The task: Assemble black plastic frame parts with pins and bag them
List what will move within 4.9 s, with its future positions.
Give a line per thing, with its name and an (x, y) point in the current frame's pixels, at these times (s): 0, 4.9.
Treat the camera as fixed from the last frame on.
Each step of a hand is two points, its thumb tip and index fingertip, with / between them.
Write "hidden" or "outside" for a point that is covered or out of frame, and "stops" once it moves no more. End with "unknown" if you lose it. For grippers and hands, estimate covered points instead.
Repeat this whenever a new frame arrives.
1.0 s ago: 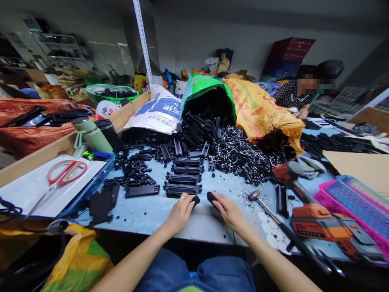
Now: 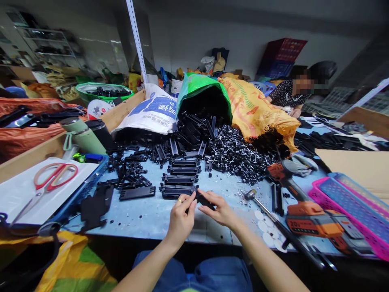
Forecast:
black plastic channel plate: (205, 200) (196, 214)
left hand: (195, 202)/(198, 192) (188, 215)/(192, 202)
right hand: (202, 207)/(198, 189) (258, 138)/(259, 135)

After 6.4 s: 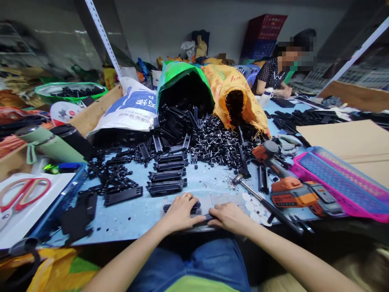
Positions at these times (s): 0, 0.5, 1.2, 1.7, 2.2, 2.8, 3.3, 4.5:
black plastic channel plate: (181, 208) (178, 209) (190, 202) (190, 202) (188, 202) (185, 204) (187, 206) (186, 209)
long black plastic support arm: (210, 217) (205, 210) (206, 219) stops
black plastic channel plate: hidden hidden hidden (182, 181) (182, 181) (182, 181) (183, 176) (194, 162)
left hand: (204, 218)/(200, 203) (202, 220)/(197, 204) (203, 165)/(203, 166) (164, 197)/(167, 199) (173, 197)/(174, 198) (172, 197)/(175, 200) (167, 198)/(168, 196) (178, 216)/(175, 221)
right hand: (209, 224)/(214, 217) (206, 217)/(212, 211) (212, 171)/(215, 168) (214, 175)/(211, 172) (207, 198)/(204, 201) (206, 210)/(200, 203) (183, 180)/(177, 170) (173, 208)/(168, 200)

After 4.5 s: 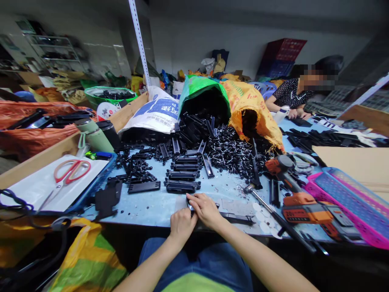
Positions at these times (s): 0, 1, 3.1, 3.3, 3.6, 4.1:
orange cordless drill: (294, 187) (294, 187) (187, 144) (184, 150) (181, 155) (175, 165)
black plastic channel plate: (202, 206) (220, 254) hidden hidden hidden hidden
left hand: (194, 211)/(190, 215) (201, 238)/(219, 247) (202, 175)/(192, 162) (203, 174)/(193, 162) (199, 184)/(188, 170) (197, 194)/(186, 177)
right hand: (191, 202)/(186, 195) (227, 230)/(208, 233) (178, 153)/(182, 152) (178, 160)/(180, 159) (176, 165)/(179, 164) (171, 178)/(175, 176)

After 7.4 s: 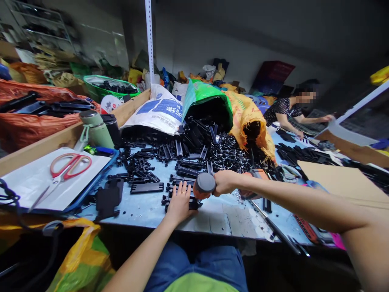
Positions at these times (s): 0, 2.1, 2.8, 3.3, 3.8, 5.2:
orange cordless drill: (227, 183) (294, 203) (294, 203) (294, 203) (294, 203) hidden
bunch of assembled black frames: (185, 186) (185, 186) (185, 186) (183, 187) (184, 188) (124, 217)

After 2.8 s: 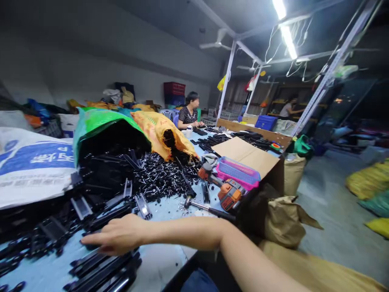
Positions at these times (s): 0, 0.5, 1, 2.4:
bunch of assembled black frames: (108, 256) (102, 268) (105, 266) hidden
right hand: (102, 246)/(89, 237) (107, 237)/(96, 236) (107, 248)/(92, 223) unknown

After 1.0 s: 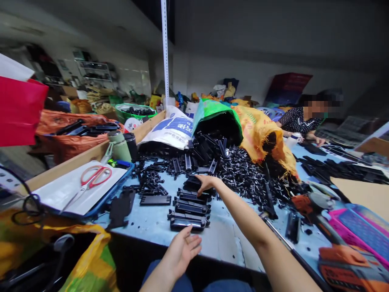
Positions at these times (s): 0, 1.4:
bunch of assembled black frames: (191, 203) (128, 227)
left hand: (190, 223)/(193, 228) (83, 252)/(112, 236)
right hand: (199, 195)/(195, 174) (129, 226)/(134, 199)

